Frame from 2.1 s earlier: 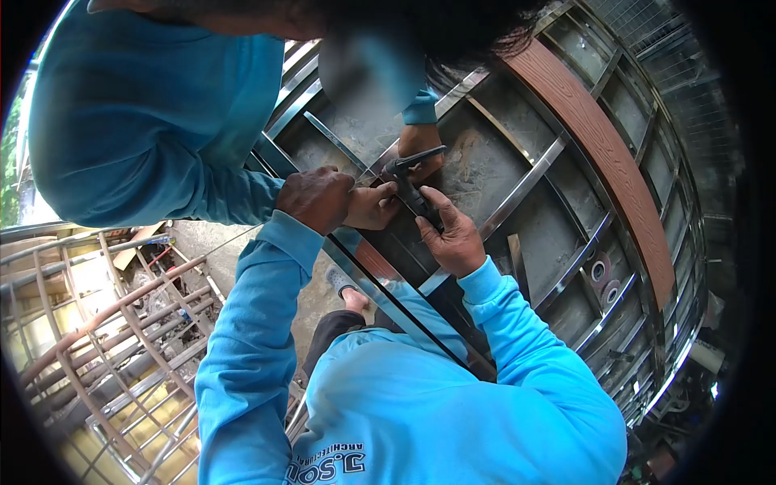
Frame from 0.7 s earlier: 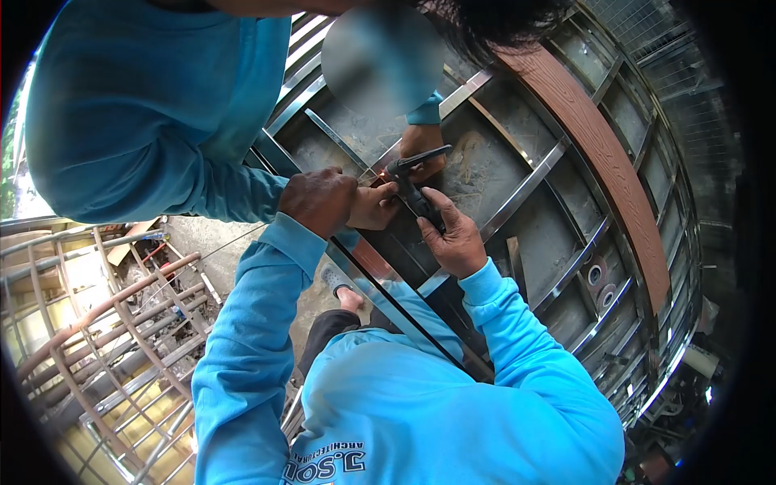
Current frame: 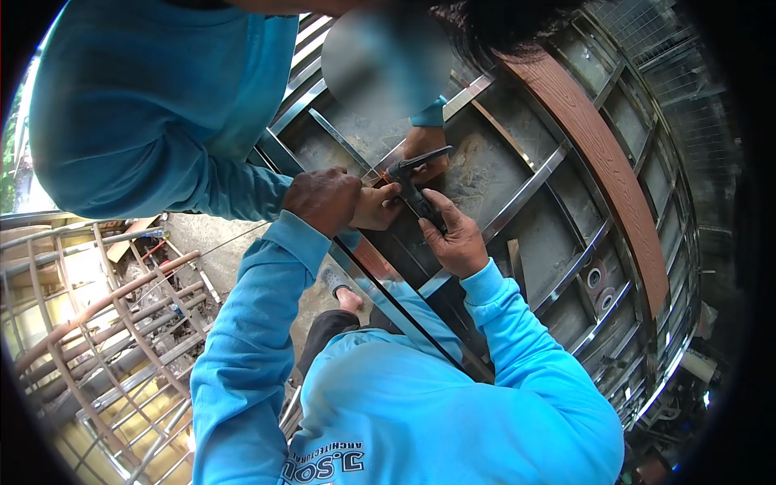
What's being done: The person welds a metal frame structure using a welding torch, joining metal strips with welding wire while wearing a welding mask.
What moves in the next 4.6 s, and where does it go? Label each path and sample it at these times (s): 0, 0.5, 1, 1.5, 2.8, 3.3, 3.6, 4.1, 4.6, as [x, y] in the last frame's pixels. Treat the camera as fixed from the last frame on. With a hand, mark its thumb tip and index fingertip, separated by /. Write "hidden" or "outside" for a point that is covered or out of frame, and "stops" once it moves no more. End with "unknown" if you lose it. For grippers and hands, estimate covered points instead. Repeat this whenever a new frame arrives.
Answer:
black TIG welding torch: [415, 199] [418, 198] [418, 197] [417, 197] [418, 197] [417, 198] [485, 207] [576, 249] [541, 286]
thin welding filler wire: [276, 219] [277, 219] [275, 218] [272, 212] [271, 215] [275, 217] [269, 275] [267, 333] [268, 365]
left hand: [348, 199]/[347, 196] [350, 201]/[348, 197] [347, 200]/[347, 196] [350, 194]/[348, 191] [348, 195]/[346, 192] [339, 205]/[338, 197] [321, 287]/[327, 271] [296, 342]/[297, 332] [288, 366]/[288, 359]
right hand: [424, 224]/[427, 191] [424, 222]/[430, 190] [423, 222]/[429, 189] [426, 226]/[433, 190] [426, 221]/[436, 187] [427, 221]/[440, 186] [486, 229]/[510, 196] [558, 258]/[586, 249] [527, 294]/[562, 285]

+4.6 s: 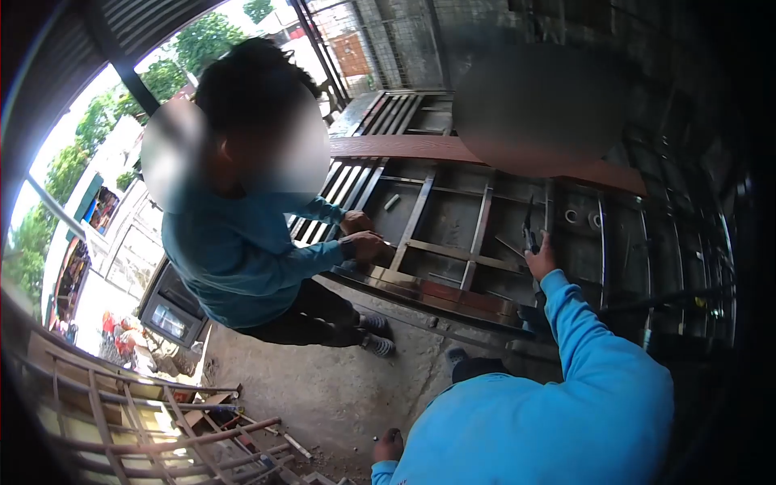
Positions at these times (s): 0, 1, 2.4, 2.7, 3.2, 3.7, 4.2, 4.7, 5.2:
black TIG welding torch: [531, 240] [572, 225] [563, 227] [563, 230] [563, 228] hidden hidden hidden [635, 309]
thin welding filler wire: [378, 441] [434, 308] [396, 283] [396, 284] [397, 288] [408, 302] [409, 298] [413, 298] [417, 298]
left hand: [397, 432]/[396, 430] [440, 310]/[440, 299] [400, 288]/[400, 285] [400, 288]/[400, 285] [402, 293]/[402, 287] [412, 308]/[415, 296] [412, 305]/[420, 295] [414, 300]/[420, 295] [419, 301]/[418, 301]
right hand: [527, 252]/[542, 229] [566, 232]/[584, 220] [555, 241]/[571, 224] [555, 242]/[572, 225] [550, 235]/[570, 226] [583, 237]/[596, 230] [610, 287]/[616, 278] [617, 308]/[633, 298] [622, 327]/[641, 308]

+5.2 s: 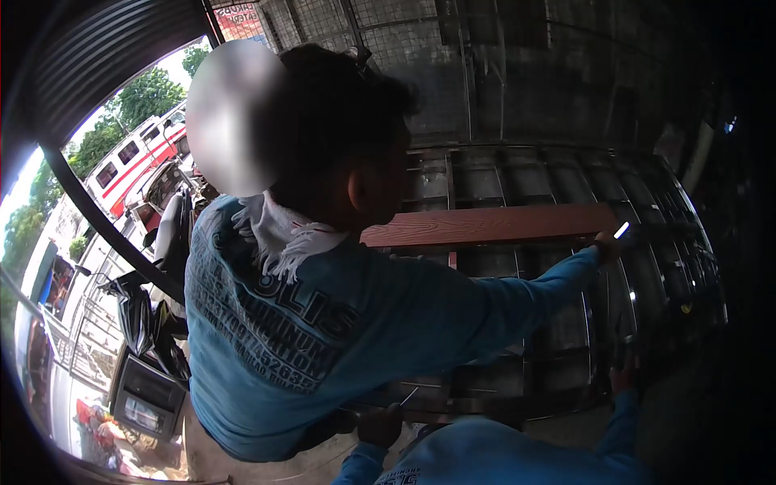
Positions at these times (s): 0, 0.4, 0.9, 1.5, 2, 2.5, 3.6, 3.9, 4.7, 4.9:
thin welding filler wire: [395, 410] [395, 412] [391, 418] [393, 418] [392, 418] [391, 419] [391, 417] [392, 418] [385, 429] [385, 429]
right hand: [612, 373]/[629, 348] [604, 369]/[621, 346] [607, 359]/[618, 340] stops

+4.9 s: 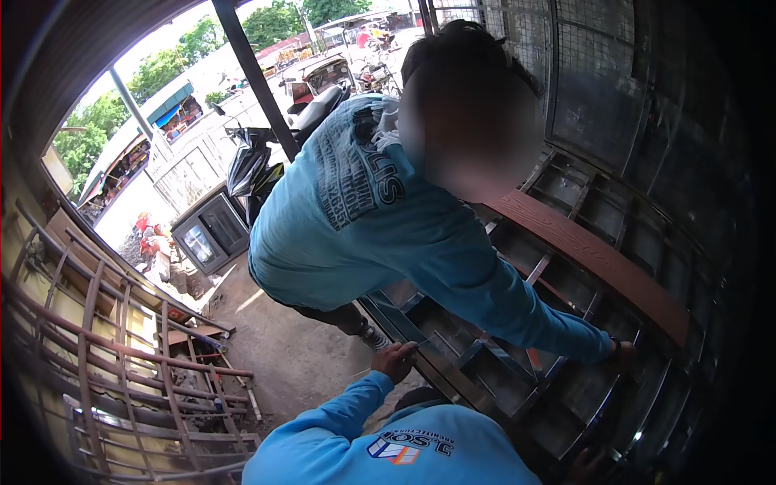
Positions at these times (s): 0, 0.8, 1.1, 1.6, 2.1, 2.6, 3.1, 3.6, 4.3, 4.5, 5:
black TIG welding torch: hidden [596, 448] [595, 443] [594, 446] [596, 445] [595, 449] [598, 447] [599, 450] [586, 351] [598, 349] [608, 392]
thin welding filler wire: [390, 358] [394, 355] [397, 355] [397, 354] [400, 352] [400, 354] [398, 354] [398, 356] [386, 336] [373, 326] [376, 326]
left hand: [412, 357]/[415, 346] [411, 357]/[414, 346] [413, 356]/[416, 345] [413, 356]/[415, 345] [413, 357]/[416, 344] [412, 357]/[414, 345] [413, 358]/[414, 344] [413, 359]/[416, 344] [396, 340]/[402, 324] [384, 328]/[390, 317] [387, 328]/[394, 321]
right hand: [589, 446]/[604, 445] [586, 452]/[603, 446] [586, 450]/[604, 444] [586, 451]/[604, 444] [586, 451]/[604, 444] [587, 452]/[604, 444] [588, 451]/[605, 445] [590, 452]/[606, 445] [572, 359]/[594, 348] [586, 351]/[606, 346] [591, 389]/[613, 393]

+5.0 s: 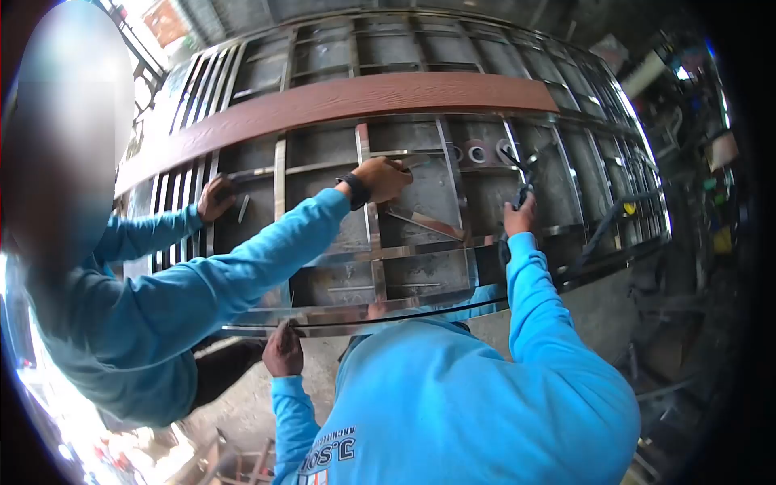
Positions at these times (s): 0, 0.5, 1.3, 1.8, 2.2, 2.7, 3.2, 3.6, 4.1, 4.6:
black TIG welding torch: [523, 192] [510, 160] stops
thin welding filler wire: [284, 342] [348, 342] [359, 327] [354, 322] [357, 316] [358, 315] [355, 318] [334, 334] stops
left hand: [293, 333]/[290, 321] [355, 334]/[355, 324] [379, 315]/[376, 305] [375, 313]/[371, 301] stops
right hand: [506, 201]/[529, 189] [549, 214]/[562, 206] [590, 253]/[595, 265] [588, 229]/[593, 240] [594, 248]/[597, 259] [595, 266]/[592, 277] unknown

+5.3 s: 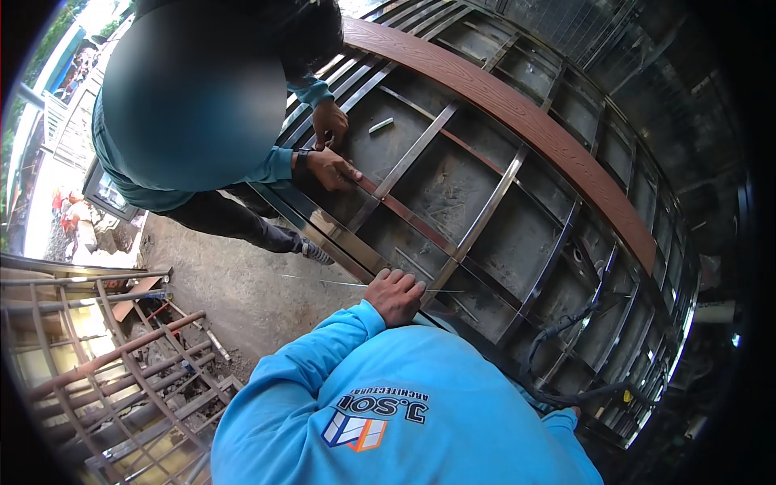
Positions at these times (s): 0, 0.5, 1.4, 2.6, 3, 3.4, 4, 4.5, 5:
thin welding filler wire: [367, 286] [367, 286] [369, 286] [388, 288] [380, 265] [447, 210] [462, 204] [462, 204] hidden
left hand: [415, 298]/[422, 287] [415, 299]/[423, 286] [416, 299]/[422, 286] [417, 298]/[422, 287] [470, 305]/[479, 293] [502, 272]/[515, 267] [480, 285]/[496, 270] [421, 289]/[429, 280] [416, 294]/[425, 287]

